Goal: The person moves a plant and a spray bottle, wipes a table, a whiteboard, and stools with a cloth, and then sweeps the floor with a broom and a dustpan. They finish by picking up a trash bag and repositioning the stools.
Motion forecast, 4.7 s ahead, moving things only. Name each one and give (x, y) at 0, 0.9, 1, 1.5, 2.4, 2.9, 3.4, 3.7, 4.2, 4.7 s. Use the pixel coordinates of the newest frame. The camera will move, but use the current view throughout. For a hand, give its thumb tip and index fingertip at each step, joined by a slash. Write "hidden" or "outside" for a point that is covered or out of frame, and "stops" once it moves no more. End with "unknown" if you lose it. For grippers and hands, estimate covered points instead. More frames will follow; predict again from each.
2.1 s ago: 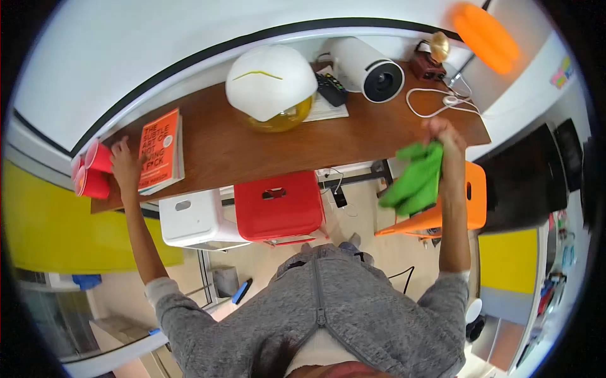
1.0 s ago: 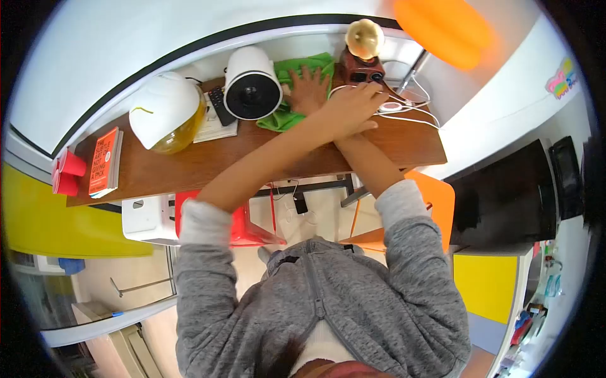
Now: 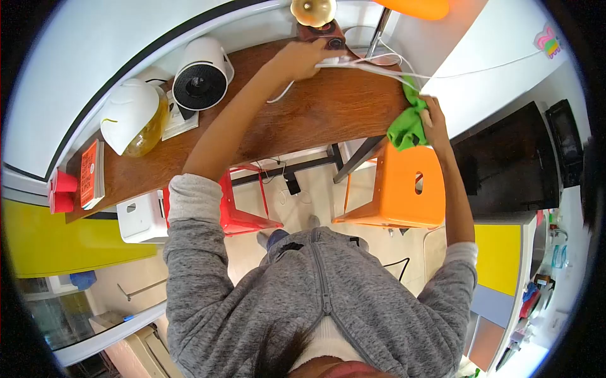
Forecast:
green cleaning cloth: (408, 123) (332, 198) (273, 192) (207, 216) (140, 221) (117, 222) (136, 220) (120, 205) (135, 192) (160, 246)
white power cord with switch: (331, 62) (321, 72) stops
left hand: (316, 64)/(344, 54) (316, 195)/(323, 168) (279, 215)/(280, 195) (180, 228)/(166, 221) (154, 234)/(142, 225) (117, 241)/(117, 236) (122, 236)/(118, 232) (124, 235)/(119, 232) (91, 228)/(91, 223) (164, 263)/(160, 259)
right hand: (422, 112)/(417, 99) (346, 198)/(338, 186) (299, 207)/(287, 197) (201, 222)/(204, 203) (168, 169)/(167, 156) (119, 233)/(115, 227) (138, 229)/(132, 221) (122, 217)/(119, 210) (132, 204)/(128, 198) (162, 244)/(156, 239)

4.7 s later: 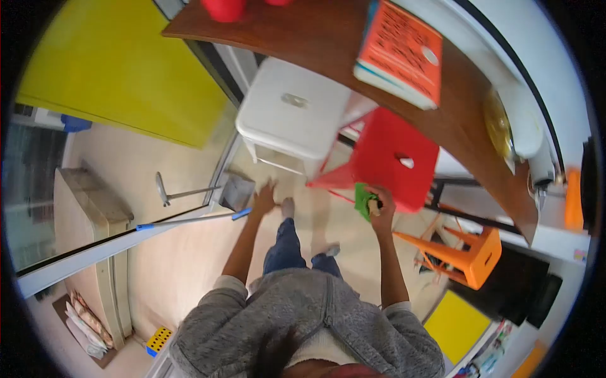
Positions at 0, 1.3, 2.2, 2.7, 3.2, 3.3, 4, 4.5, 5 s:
green cleaning cloth: (365, 200) (483, 277) (486, 250) (496, 247) (499, 257) (494, 254) (492, 269) (486, 280) (477, 322)
left hand: (277, 194)/(274, 185) (469, 246)/(464, 248) (463, 239)/(458, 243) (466, 241)/(461, 243) (468, 241)/(462, 244) (465, 241)/(460, 243) (404, 302)/(403, 301) (387, 323)/(385, 321) (438, 307)/(438, 305)
right hand: (370, 201)/(369, 191) (480, 273)/(488, 270) (478, 257)/(486, 248) (489, 246)/(497, 239) (492, 254)/(500, 249) (486, 254)/(495, 247) (494, 271)/(501, 267) (476, 287)/(485, 281) (472, 327)/(477, 324)

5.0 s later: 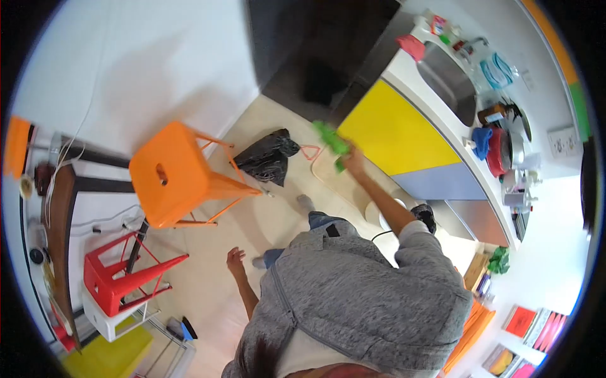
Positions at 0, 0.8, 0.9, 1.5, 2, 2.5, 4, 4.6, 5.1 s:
green cleaning cloth: (332, 142) (459, 76) (461, 73) (451, 73) (461, 69) (459, 73) (451, 74) (453, 63) (462, 67)
left hand: (237, 252)/(238, 249) (326, 116)/(323, 115) (360, 97)/(357, 95) (452, 69)/(450, 61) (454, 59)/(451, 57) (466, 58)/(465, 53) (464, 60)/(460, 57) (455, 50)/(446, 51) (469, 71)/(467, 65)
right hand: (341, 155)/(340, 141) (465, 69)/(461, 69) (465, 68)/(462, 67) (451, 59)/(446, 60) (461, 56)/(458, 56) (468, 53)/(465, 53) (473, 58)/(469, 52) (457, 62)/(457, 59) (469, 63)/(456, 56)

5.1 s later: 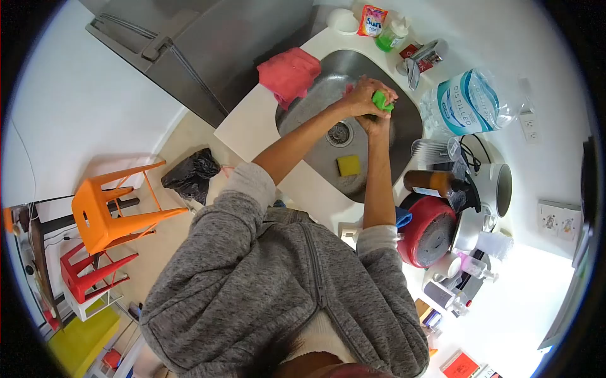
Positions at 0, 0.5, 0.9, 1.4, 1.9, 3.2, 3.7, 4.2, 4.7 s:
green cleaning cloth: (382, 100) (380, 90) (368, 124) (367, 92) (365, 65) (263, 133) stops
left hand: (388, 110)/(389, 99) (388, 64)/(382, 77) (400, 112)/(397, 110) (327, 124)/(321, 115) (388, 85)/(373, 78) (163, 258)/(159, 251) (173, 307)/(183, 305) (159, 348)/(162, 348) (121, 361)/(127, 363)
right hand: (398, 93)/(371, 80) (395, 77)/(386, 80) (347, 121)/(352, 120) (328, 142)/(326, 132) (342, 141)/(341, 134) (177, 224)/(175, 214) (159, 276)/(162, 269) (139, 315)/(140, 312) (126, 343)/(128, 340)

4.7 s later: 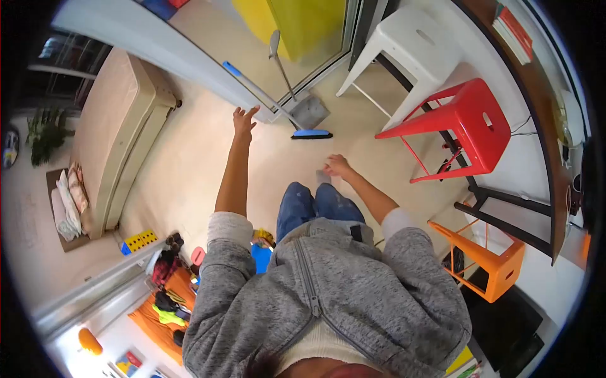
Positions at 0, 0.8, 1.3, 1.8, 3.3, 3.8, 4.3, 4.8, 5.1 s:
blue broom with grey handle: (270, 99) (278, 110) (274, 131) (330, 222) (356, 298) (373, 302) (391, 254) (320, 189) (293, 166)
grey long-handled dustpan: (308, 112) (308, 112) (309, 111) (311, 125) (421, 288) stops
left hand: (258, 108)/(238, 108) (260, 80)/(262, 72) (289, 67)/(291, 63) (295, 85)/(295, 86) (445, 338)/(448, 337) (437, 305)/(439, 303) (384, 209)/(383, 209) (251, 163)/(243, 158) (214, 100)/(192, 102)
right hand: (325, 161)/(325, 161) (283, 92)/(276, 95) (289, 106)/(288, 105) (339, 215)/(341, 212) (388, 330)/(386, 329) (404, 326)/(401, 324) (398, 281)/(404, 273) (330, 187)/(327, 178) (292, 148)/(290, 149)

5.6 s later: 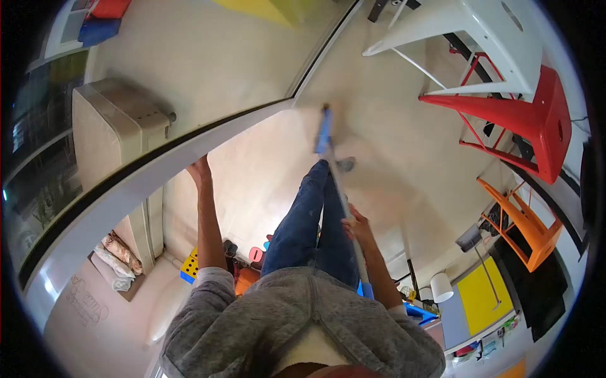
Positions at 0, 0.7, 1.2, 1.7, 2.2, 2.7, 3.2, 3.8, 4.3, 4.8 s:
blue broom with grey handle: (342, 194) (367, 192) (428, 201) (384, 144) (449, 222) (443, 201) (437, 199) (441, 206) (456, 204) (466, 213)
white metal stool: (483, 40) (483, 40) (483, 40) (483, 40) (493, 21) (485, 40) (439, 102) (397, 139) (371, 182) (370, 191)
left hand: (200, 144)/(194, 139) (200, 141)/(190, 137) (200, 141)/(192, 137) (265, 151)/(261, 146) (521, 31)/(511, 24) (520, 57)/(508, 54) (483, 132)/(471, 127) (409, 155)/(406, 152) (378, 202)/(372, 195) (392, 207)/(380, 208)
right hand: (343, 217)/(346, 200) (365, 200)/(370, 189) (422, 196)/(418, 196) (384, 160)/(387, 148) (437, 229)/(446, 224) (437, 216)/(442, 206) (433, 213)/(436, 203) (438, 217)/(441, 205) (455, 229)/(459, 211) (469, 237)/(471, 218)

